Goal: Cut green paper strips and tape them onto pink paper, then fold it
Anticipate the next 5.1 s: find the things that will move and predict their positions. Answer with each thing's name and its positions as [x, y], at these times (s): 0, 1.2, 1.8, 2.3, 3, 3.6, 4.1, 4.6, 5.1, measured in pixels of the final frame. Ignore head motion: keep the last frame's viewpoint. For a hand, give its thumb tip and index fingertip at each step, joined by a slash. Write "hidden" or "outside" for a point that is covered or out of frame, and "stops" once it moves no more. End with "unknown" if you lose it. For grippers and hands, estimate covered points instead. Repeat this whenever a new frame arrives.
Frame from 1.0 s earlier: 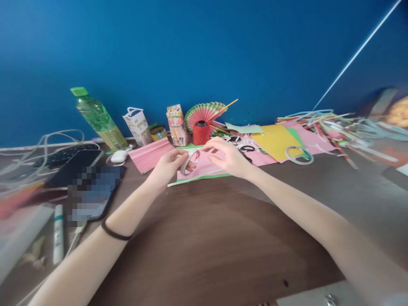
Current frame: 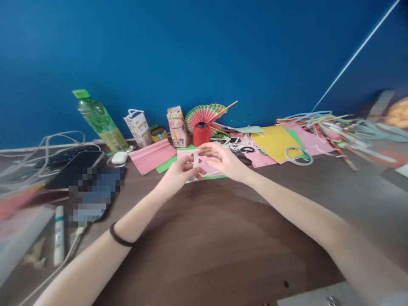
white double-sided tape roll: [196, 162] [188, 165] stops
black-handled scissors: [241, 152] [241, 152] [240, 146] [237, 133] [226, 149] [220, 164] [224, 162] stops
left hand: [203, 168]/[201, 165] [196, 165]/[195, 161] [190, 162]/[189, 159] [186, 162]/[188, 158] [187, 161]/[188, 158] [190, 165]/[192, 160] [191, 164]/[189, 162] [194, 165]/[192, 164] [195, 165]/[191, 163]
right hand: [206, 162]/[200, 153] [236, 148]/[231, 146] [247, 146]/[242, 141] [243, 137]/[240, 129] [227, 158]/[216, 147] [228, 171]/[219, 171] [230, 170]/[223, 170] [228, 174]/[220, 172] [230, 171]/[222, 170]

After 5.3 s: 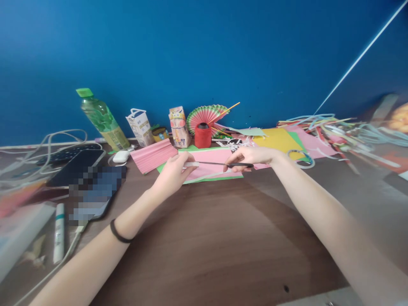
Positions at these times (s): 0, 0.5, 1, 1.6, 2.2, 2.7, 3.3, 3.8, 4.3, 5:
black-handled scissors: [226, 164] [224, 168] [224, 168] [224, 168] [224, 167] [224, 167] [225, 166] [235, 151] [247, 151] [250, 152]
pale green paper strip: [205, 177] [205, 177] [205, 177] [205, 177] [205, 177] [205, 177] [205, 177] [205, 177] [205, 177] [219, 212]
left hand: [196, 166]/[194, 165] [197, 169]/[196, 167] [197, 169]/[196, 168] [196, 169]/[195, 168] [196, 169]/[195, 168] [196, 169]/[195, 168] [192, 167]/[196, 164] [192, 164]/[193, 159] [193, 164]/[192, 155] [189, 163]/[189, 155]
right hand: [231, 173]/[225, 173] [230, 176]/[224, 176] [230, 176]/[221, 175] [229, 176]/[221, 174] [230, 175]/[225, 174] [230, 176]/[225, 173] [229, 171]/[225, 170] [233, 157]/[234, 159] [251, 156]/[251, 155] [219, 204]/[225, 190]

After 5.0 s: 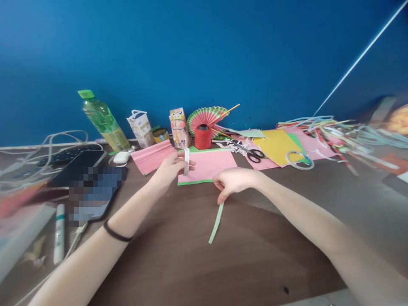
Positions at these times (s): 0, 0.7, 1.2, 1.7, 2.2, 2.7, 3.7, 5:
white double-sided tape roll: [187, 162] [189, 163] [199, 164] [197, 168] [198, 166] [195, 164] [191, 161] [190, 161]
pale green paper strip: [219, 212] [203, 185] stops
left hand: [189, 164]/[189, 157] [194, 163]/[194, 160] [206, 173]/[204, 169] [200, 164]/[201, 171] [205, 167]/[205, 166] [200, 169]/[202, 166] [198, 167]/[200, 157] [198, 169]/[198, 154]
right hand: [218, 205]/[225, 191] [204, 167]/[208, 175] [203, 167]/[202, 165] [201, 172]/[201, 175] [206, 168]/[202, 170] [204, 171]/[201, 175] [202, 174]/[202, 177] [201, 173]/[201, 175]

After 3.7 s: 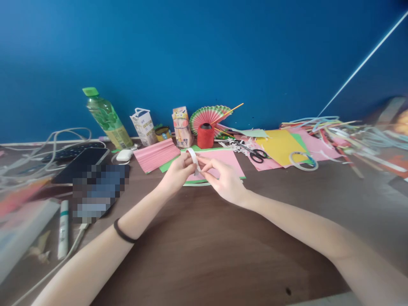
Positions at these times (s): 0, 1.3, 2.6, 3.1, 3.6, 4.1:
white double-sided tape roll: [194, 160] [193, 160] [198, 162] [194, 160] [188, 157] [183, 170]
left hand: [201, 166]/[202, 156] [201, 168]/[201, 153] [201, 168]/[209, 164] [195, 165]/[195, 168] [189, 160]/[192, 163] [192, 161]/[193, 167]
right hand: [205, 173]/[205, 176] [204, 172]/[204, 174] [209, 160]/[214, 161] [209, 159]/[215, 161] [210, 159]/[213, 160] [209, 165]/[204, 164]

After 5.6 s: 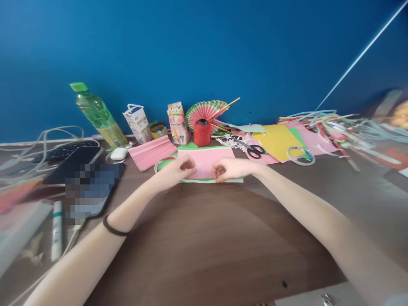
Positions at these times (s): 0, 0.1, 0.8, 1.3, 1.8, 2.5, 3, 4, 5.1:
pale green paper strip: [208, 181] [208, 182] [207, 186] [204, 187] [203, 187] [196, 191] [199, 190] [202, 182] [203, 179]
left hand: [197, 171]/[193, 170] [197, 167]/[193, 170] [204, 185]/[203, 190] [202, 186]/[199, 191] [202, 187]/[197, 191] [201, 189]/[197, 192] [201, 188]/[198, 193] [198, 182]/[188, 186] [197, 180]/[190, 182]
right hand: [219, 183]/[216, 181] [219, 182]/[213, 182] [214, 185]/[211, 187] [213, 184]/[205, 184] [215, 183]/[205, 184] [214, 185]/[205, 186] [213, 185]/[205, 184] [211, 180]/[209, 177] [213, 178]/[206, 177]

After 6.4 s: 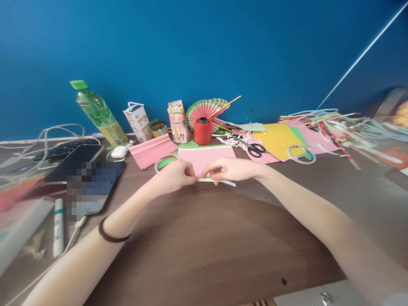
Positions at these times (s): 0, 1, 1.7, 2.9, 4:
white double-sided tape roll: [167, 164] [167, 164] [167, 164] [170, 162] [187, 159]
pale green paper strip: [206, 179] [203, 180] [204, 178] [201, 166] [220, 166]
left hand: [195, 179]/[191, 181] [200, 181]/[198, 183] [202, 181]/[197, 178] [180, 170]/[176, 168] [198, 172]/[197, 163]
right hand: [215, 178]/[201, 181] [207, 182]/[206, 187] [207, 180]/[201, 184] [215, 164]/[214, 167] [207, 168]/[194, 153]

